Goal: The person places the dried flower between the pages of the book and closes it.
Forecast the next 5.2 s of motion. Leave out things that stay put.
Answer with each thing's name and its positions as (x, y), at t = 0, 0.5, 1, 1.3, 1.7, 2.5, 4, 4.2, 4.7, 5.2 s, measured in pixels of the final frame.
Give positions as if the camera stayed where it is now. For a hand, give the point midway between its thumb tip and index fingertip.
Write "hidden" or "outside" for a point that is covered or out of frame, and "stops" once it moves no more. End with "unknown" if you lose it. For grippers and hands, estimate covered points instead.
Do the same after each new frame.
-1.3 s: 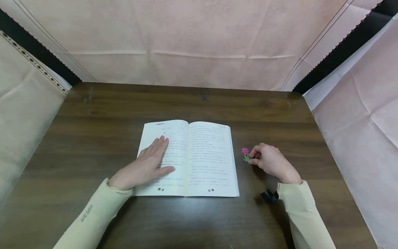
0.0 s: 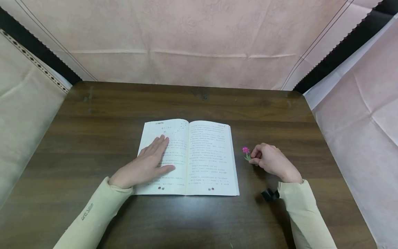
green pressed leaf: (248, 157) (248, 157) (248, 157) (248, 157) (248, 157) (248, 157) (230, 149) (224, 151) (218, 154) (215, 156)
right hand: (250, 161) (250, 161) (250, 160) (250, 160) (249, 160) (250, 161) (231, 155) (225, 156) (219, 159) (217, 159)

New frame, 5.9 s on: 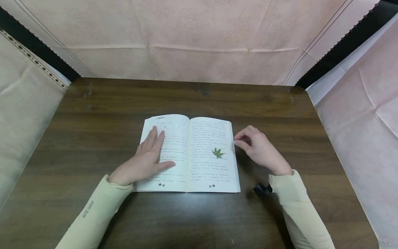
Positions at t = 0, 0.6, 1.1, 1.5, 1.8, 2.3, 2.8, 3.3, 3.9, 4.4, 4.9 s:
right hand: (234, 143) (249, 144) stops

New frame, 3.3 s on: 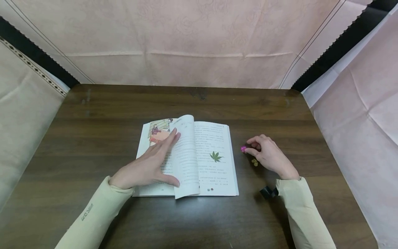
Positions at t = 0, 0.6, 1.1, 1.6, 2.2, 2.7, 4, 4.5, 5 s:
left hand: (176, 155) (174, 140) (166, 133) (185, 156) (184, 165) (179, 160) (179, 159) unknown

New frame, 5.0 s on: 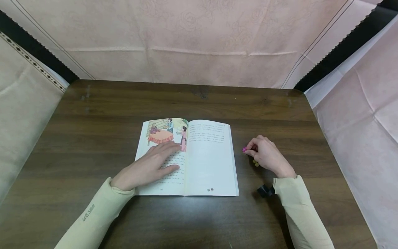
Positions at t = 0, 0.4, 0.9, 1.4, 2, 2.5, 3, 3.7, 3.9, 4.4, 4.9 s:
pink dried flower: (244, 149) (243, 149) (231, 150) (222, 150) (217, 152) stops
right hand: (245, 153) (244, 152) (232, 153) (222, 154) (218, 155) (218, 152) (229, 149) (245, 148) stops

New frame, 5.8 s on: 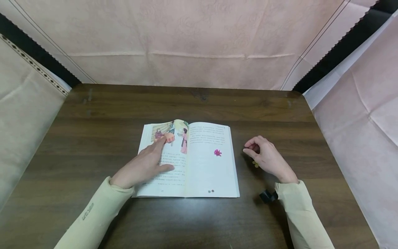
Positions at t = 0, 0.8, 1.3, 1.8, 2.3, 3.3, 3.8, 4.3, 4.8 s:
left hand: (169, 153) (172, 146) (174, 145) (187, 165) (186, 168) (182, 164) (181, 163) unknown
right hand: (244, 151) (246, 150) (246, 150) (246, 149) (246, 149) (257, 166) (255, 165) (255, 164) (253, 162)

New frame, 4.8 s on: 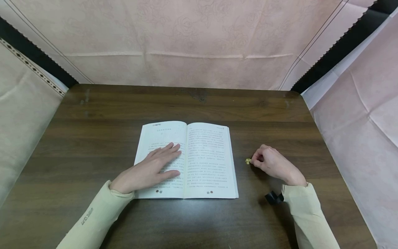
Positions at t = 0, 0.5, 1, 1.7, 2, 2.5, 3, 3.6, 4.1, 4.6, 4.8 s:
yellow dried flower: (248, 161) (247, 161) (243, 160) (223, 158) stops
right hand: (252, 162) (248, 162) (244, 162) (224, 160) (221, 159) (220, 159) (221, 156) (224, 151) (223, 152) unknown

